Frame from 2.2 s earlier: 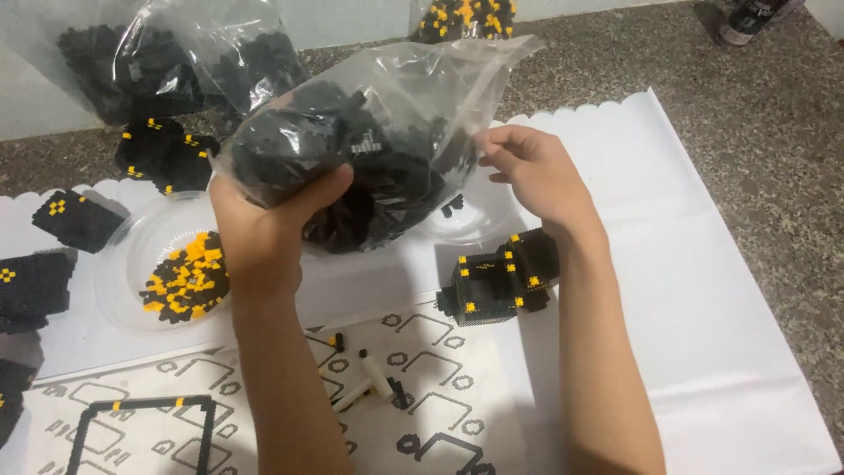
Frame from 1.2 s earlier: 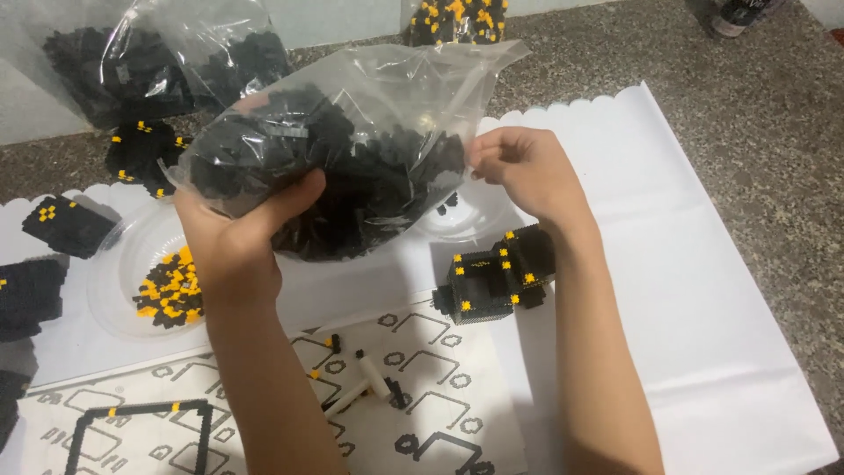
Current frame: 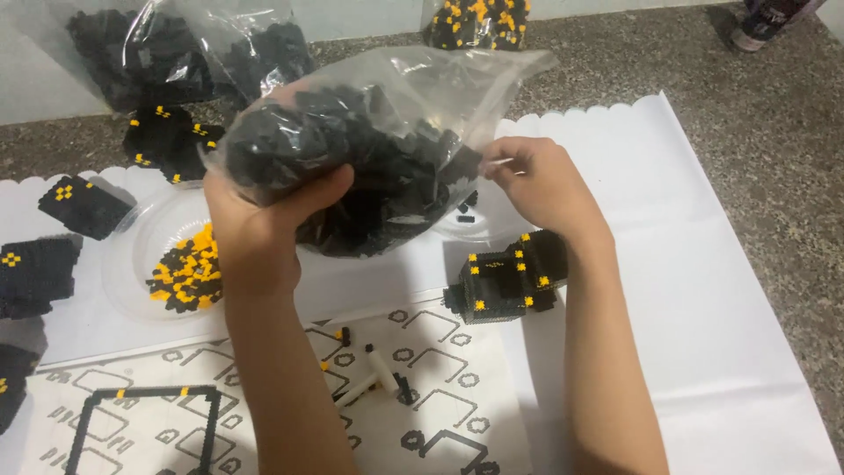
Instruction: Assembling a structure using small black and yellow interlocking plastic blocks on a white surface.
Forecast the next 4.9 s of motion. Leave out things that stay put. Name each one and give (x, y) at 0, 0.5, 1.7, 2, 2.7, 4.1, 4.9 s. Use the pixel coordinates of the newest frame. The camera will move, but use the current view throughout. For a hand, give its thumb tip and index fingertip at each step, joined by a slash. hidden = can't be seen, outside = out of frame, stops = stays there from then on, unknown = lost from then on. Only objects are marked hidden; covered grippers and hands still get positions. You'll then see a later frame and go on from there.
large clear bag of black blocks: (363, 158) (362, 165) (355, 176) (353, 179) (340, 172) (339, 160) (381, 156)
left hand: (351, 175)/(300, 112) (353, 182)/(306, 109) (318, 195)/(285, 159) (316, 192)/(284, 148) (302, 191)/(252, 134) (322, 182)/(272, 125) (339, 154)/(291, 105)
right hand: (490, 165)/(473, 168) (514, 160)/(485, 163) (492, 185)/(482, 175) (490, 183)/(480, 164) (490, 181)/(478, 153) (469, 174)/(458, 141) (448, 148)/(464, 136)

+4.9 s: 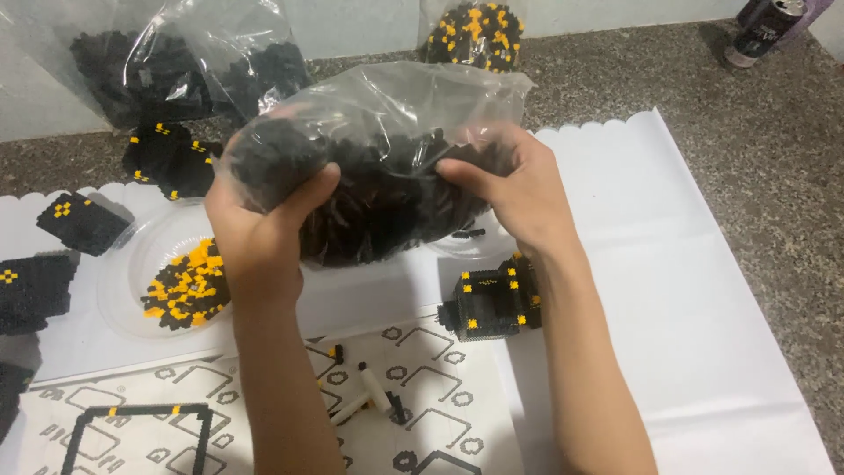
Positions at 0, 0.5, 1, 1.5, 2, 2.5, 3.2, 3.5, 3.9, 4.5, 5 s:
large clear bag of black blocks: (376, 172) (385, 168) (419, 147) (393, 148) (377, 137) (364, 140) (357, 128) (348, 131) (342, 137) (350, 141) (354, 144)
left hand: (333, 171)/(288, 122) (342, 160)/(312, 117) (401, 191)/(361, 142) (400, 196)/(351, 144) (394, 187)/(344, 147) (379, 179)/(335, 149) (351, 181)/(324, 155) (351, 180)/(318, 155) (343, 183)/(320, 165) (352, 194)/(332, 168) (350, 194)/(330, 173)
right hand: (442, 164)/(458, 151) (442, 164)/(448, 131) (493, 121)/(499, 104) (497, 114)/(471, 130) (498, 164)/(480, 169) (484, 167)/(474, 178) (515, 129)/(481, 153) (493, 185)/(480, 171) (479, 199)/(471, 188) (477, 191)/(464, 207) (480, 204)/(469, 201)

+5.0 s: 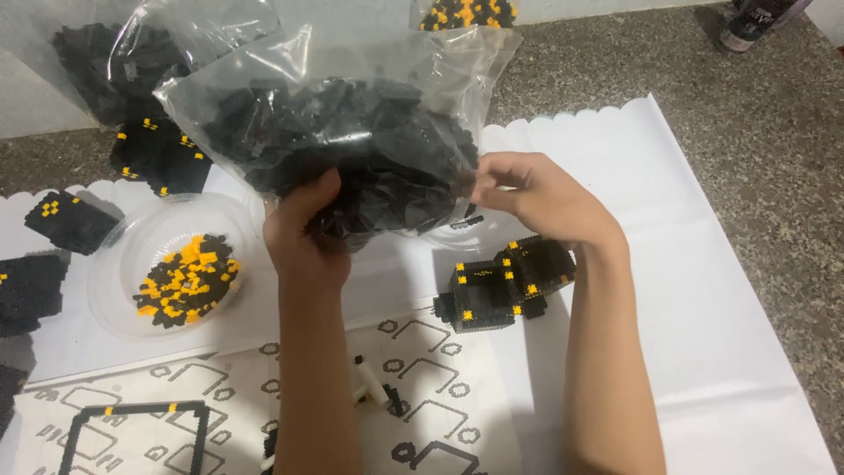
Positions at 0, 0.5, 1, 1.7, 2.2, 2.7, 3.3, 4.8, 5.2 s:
large clear bag of black blocks: (343, 135) (333, 130) (342, 123) (343, 123) (348, 126) (346, 124) (342, 122) (327, 120) (326, 119)
left hand: (340, 185)/(319, 165) (320, 170)/(304, 156) (327, 169)/(314, 158) (325, 164)/(315, 163) (337, 163)/(325, 169) (332, 161)/(319, 166) (324, 161)/(318, 162) (322, 165)/(304, 172) (333, 159)/(315, 163)
right hand: (474, 194)/(463, 191) (461, 237)/(442, 201) (461, 209)/(464, 180) (459, 213)/(468, 193) (448, 215)/(454, 188) (464, 206)/(477, 188) (454, 207)/(474, 176) (472, 175)/(476, 153) (465, 190)/(474, 165)

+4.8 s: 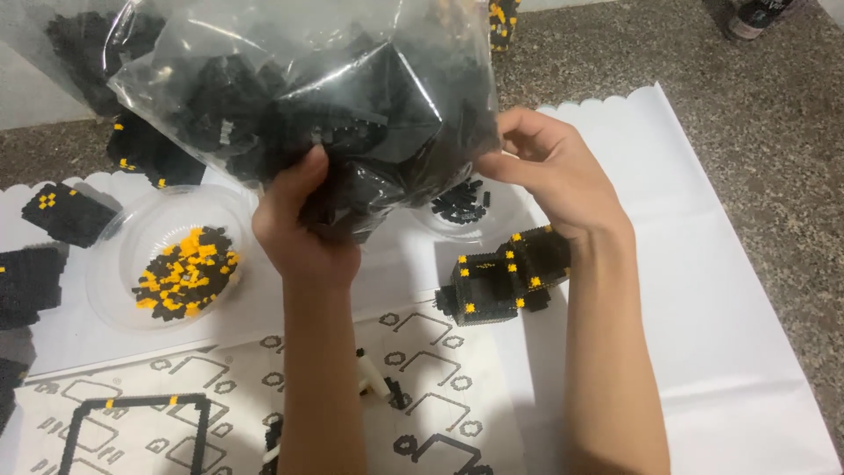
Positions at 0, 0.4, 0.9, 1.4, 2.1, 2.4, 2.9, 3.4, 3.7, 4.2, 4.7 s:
left hand: (318, 152)/(300, 159) (329, 145)/(310, 149) (315, 143)/(304, 145) (318, 145)/(304, 148) (327, 144)/(315, 150) (324, 136)/(311, 151) (327, 138)/(314, 150) (303, 141)/(296, 154) stops
right hand: (472, 163)/(476, 140) (464, 179)/(474, 153) (465, 182)/(462, 159) (471, 172)/(458, 157) (482, 146)/(471, 133) (469, 156)/(463, 151) (468, 160)/(471, 151) (466, 163)/(461, 159) (463, 158)/(468, 159) (466, 155)/(465, 148) (484, 178)/(484, 166)

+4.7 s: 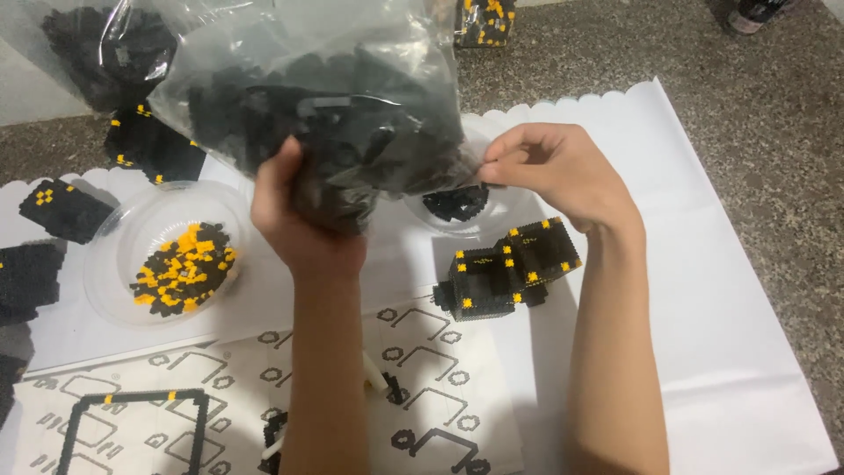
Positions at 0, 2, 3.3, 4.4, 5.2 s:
large clear bag of black blocks: (319, 103) (330, 47) (378, 206) outside (355, 9)
left hand: (302, 131)/(297, 148) (305, 130)/(164, 71) (235, 176)/(271, 166) (331, 5)/outside outside
right hand: (483, 172)/(483, 159) outside (759, 67)/outside (669, 49)/(670, 9) (613, 67)/(601, 68)

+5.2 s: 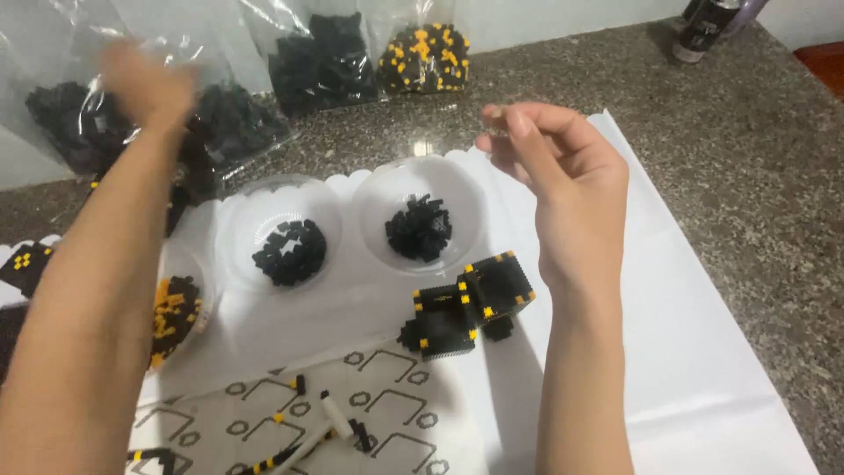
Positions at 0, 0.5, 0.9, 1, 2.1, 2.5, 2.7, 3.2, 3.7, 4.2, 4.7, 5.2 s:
smaller clear bag of black blocks: (231, 121) (203, 127) hidden hidden (224, 87) (237, 99) (237, 99) (237, 99) (237, 99) hidden hidden hidden
small white mallet: (320, 433) (320, 433) (320, 433) (320, 433) (320, 433) (320, 433) (320, 433) (320, 433) (315, 438) (220, 427) outside outside
black and yellow block frame with one short arm: (277, 459) (277, 459) (277, 459) (277, 459) (277, 459) (277, 459) (277, 459) (277, 459) (277, 459) (277, 459) outside outside
left hand: (211, 65)/(144, 56) (163, 85)/(136, 95) unknown
right hand: (512, 118)/(507, 117) (523, 115)/(515, 117) (533, 113)/(525, 116) (539, 113)/(529, 115) (563, 109)/(554, 107) (553, 108)/(544, 110) (543, 107)/(537, 110) (632, 153)/(530, 108) (368, 446)/(365, 429) (375, 424)/(358, 405) (396, 377)/(376, 381) (420, 374)/(416, 376)

